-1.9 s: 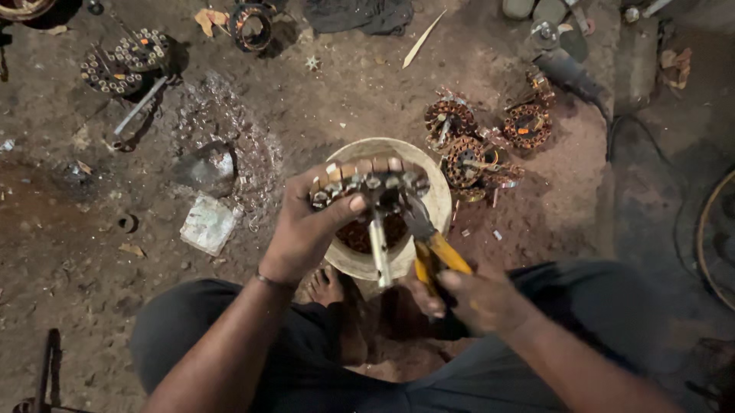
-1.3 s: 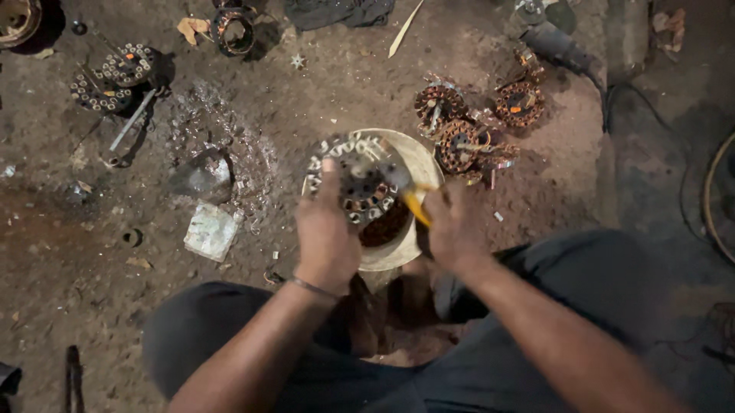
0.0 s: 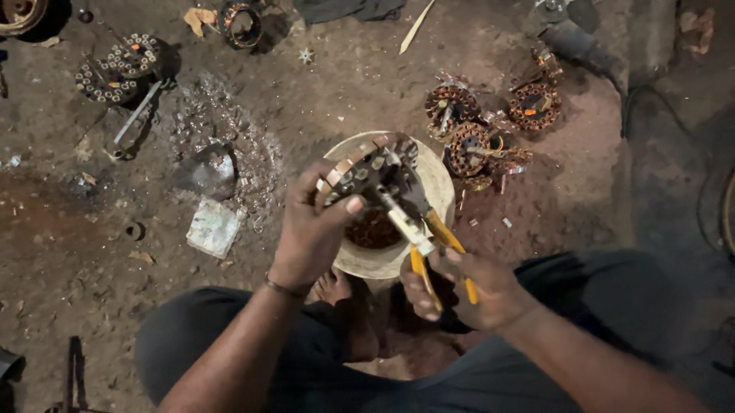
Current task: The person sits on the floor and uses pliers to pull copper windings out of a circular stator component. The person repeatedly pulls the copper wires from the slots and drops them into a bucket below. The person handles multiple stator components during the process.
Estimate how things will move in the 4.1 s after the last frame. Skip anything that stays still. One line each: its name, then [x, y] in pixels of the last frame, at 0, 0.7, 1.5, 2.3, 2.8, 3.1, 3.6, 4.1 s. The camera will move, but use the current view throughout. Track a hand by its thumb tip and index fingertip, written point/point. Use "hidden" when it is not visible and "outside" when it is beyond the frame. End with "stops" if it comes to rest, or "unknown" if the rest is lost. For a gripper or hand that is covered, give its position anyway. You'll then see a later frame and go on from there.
yellow-handled pliers: [430, 235] [430, 216] [412, 223] [414, 227] [410, 205] [418, 205] [398, 229] [406, 227]
mostly stripped stator with shaft: [367, 172] [381, 182] [338, 167] [352, 175] [358, 172] [339, 171] [322, 161] [347, 177]
left hand: [362, 200]/[354, 176] [375, 172]/[358, 152] [334, 166]/[327, 142] [351, 184]/[347, 156] [351, 169]/[344, 156] [323, 165]/[333, 150] [302, 165]/[299, 143] [331, 182]/[340, 151]
right hand: [449, 249]/[415, 271] [428, 233]/[433, 211] [431, 269]/[399, 245] [435, 253]/[408, 260] [414, 248]/[418, 221] [429, 246]/[415, 246] [423, 278]/[387, 257] [438, 269]/[395, 251]

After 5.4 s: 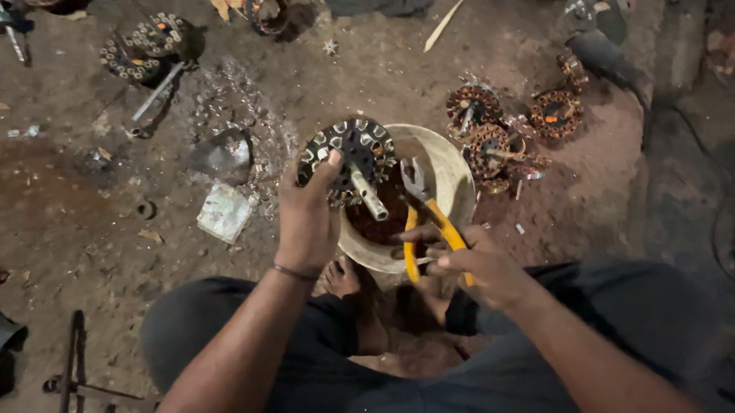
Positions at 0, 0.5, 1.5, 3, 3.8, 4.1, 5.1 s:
yellow-handled pliers: [424, 212] [417, 221] [444, 188] [425, 208] [431, 210] [433, 212] [424, 224]
mostly stripped stator with shaft: [347, 159] [361, 163] [365, 170] [386, 170] [369, 165] [332, 152] [363, 163]
left hand: [336, 158]/[337, 140] [347, 166]/[345, 142] [346, 163]/[352, 156] [374, 163]/[367, 145] [354, 153]/[348, 149] [312, 133]/[304, 128] [354, 168]/[336, 165]
right hand: [445, 260]/[416, 230] [454, 263]/[401, 253] [435, 216]/[443, 208] [416, 245]/[425, 218] [454, 249]/[440, 257] [442, 244]/[437, 259] [450, 262]/[409, 255]

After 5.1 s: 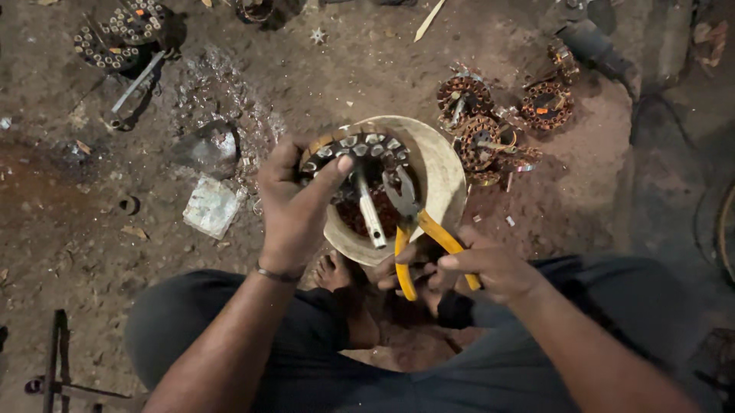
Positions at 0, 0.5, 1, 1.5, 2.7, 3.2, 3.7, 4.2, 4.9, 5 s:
yellow-handled pliers: [416, 223] [428, 221] [427, 204] [415, 215] [412, 218] [417, 227] [416, 227] [419, 213] stops
mostly stripped stator with shaft: [355, 158] [379, 171] [385, 172] [382, 181] [351, 162] [355, 166] [359, 171] [374, 175] [339, 166] [336, 164]
left hand: [345, 163]/[326, 159] [373, 177]/[355, 157] [371, 155]/[366, 146] [348, 140]/[359, 153] [330, 140]/[330, 145] [348, 154]/[337, 147] [356, 166]/[342, 152] [365, 160]/[359, 153] [326, 147]/[320, 152] [322, 152]/[320, 146]
right hand: [442, 262]/[399, 254] [432, 238]/[419, 244] [447, 227]/[438, 193] [438, 249]/[428, 261] [431, 261]/[401, 243] [454, 246]/[410, 256] [452, 248]/[426, 264] [414, 248]/[418, 209] [426, 259]/[410, 235] [432, 269]/[401, 240]

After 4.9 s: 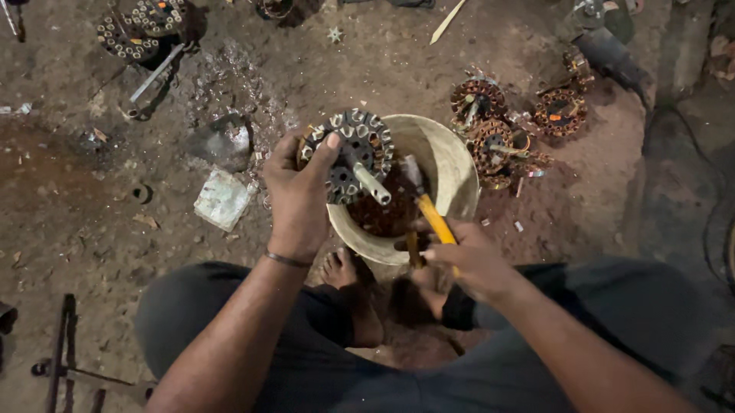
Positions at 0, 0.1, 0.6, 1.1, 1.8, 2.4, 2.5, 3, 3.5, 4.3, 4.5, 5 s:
yellow-handled pliers: [425, 209] [421, 209] [412, 218] [425, 215] [431, 192] [413, 213] [413, 212] [427, 214] [420, 199] [418, 209] [416, 219] [418, 220]
mostly stripped stator with shaft: [347, 156] [344, 154] [360, 160] [372, 148] [354, 157] [356, 152] [359, 153] [378, 156] [376, 159] [351, 149] [361, 150] [365, 152]
left hand: [334, 137]/[328, 142] [330, 141]/[328, 136] [346, 152]/[340, 145] [356, 151]/[353, 135] [335, 137]/[334, 136] [329, 144]/[329, 138] [328, 149]/[331, 133] [362, 169]/[364, 130] [359, 145]/[355, 139] [339, 157]/[338, 130] [336, 167]/[341, 131] [323, 145]/[345, 126]
right hand: [430, 253]/[414, 229] [437, 261]/[405, 232] [444, 273]/[396, 252] [450, 247]/[416, 256] [422, 219]/[419, 223] [446, 263]/[396, 240] [441, 264]/[393, 242] [446, 251]/[431, 259] [421, 237]/[431, 209] [428, 260]/[403, 233] [436, 275]/[402, 243] [459, 265]/[406, 251]

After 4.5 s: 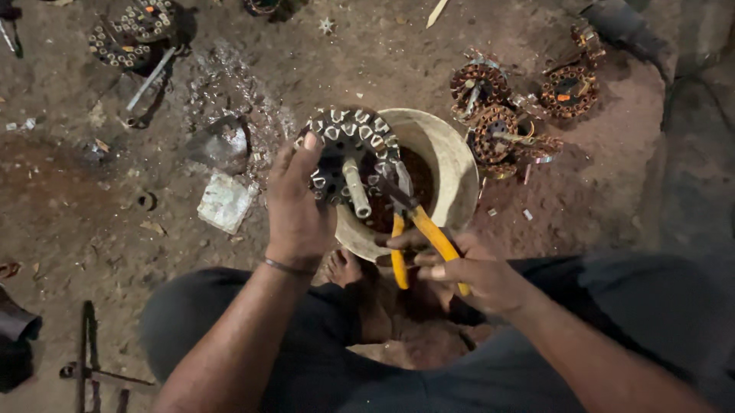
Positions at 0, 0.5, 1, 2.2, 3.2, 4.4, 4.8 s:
yellow-handled pliers: [411, 218] [408, 220] [415, 219] [412, 208] [465, 202] hidden hidden
mostly stripped stator with shaft: [347, 153] [348, 155] [355, 158] [284, 150] hidden hidden hidden
left hand: [324, 171]/[326, 135] [305, 152]/[328, 131] [316, 158]/[333, 138] [265, 145]/[250, 132] [322, 76]/[319, 62] [276, 185]/[267, 176] [324, 176]/[318, 164]
right hand: [433, 275]/[400, 242] [451, 265]/[399, 252] [438, 261]/[404, 263] [432, 243]/[413, 236] [384, 231]/[376, 218] [339, 184]/[335, 164] [305, 122]/[304, 98]

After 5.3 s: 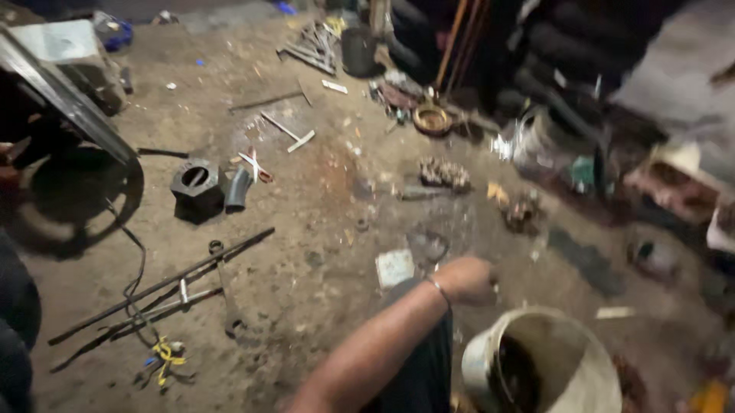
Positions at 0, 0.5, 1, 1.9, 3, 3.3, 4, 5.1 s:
yellow-handled pliers: [706, 399] outside outside hidden [574, 301] [593, 300] [638, 314] [595, 302]
copper-wound stator with blue rim: [589, 338] [589, 338] [618, 327] [653, 265] [538, 241] [563, 262] [571, 299] [574, 240]
left hand: [488, 292]/[486, 285] [452, 216]/[457, 206] [595, 329]/[607, 313] [647, 226]/[649, 248] [534, 216]/[537, 221] [574, 265]/[558, 241] [582, 282]/[573, 286] [577, 249]/[573, 231]
right hand: [590, 170]/[602, 160] outside outside outside [557, 311]/[550, 308] [562, 305]/[560, 312] [612, 326]/[609, 322] [619, 328]/[570, 312]

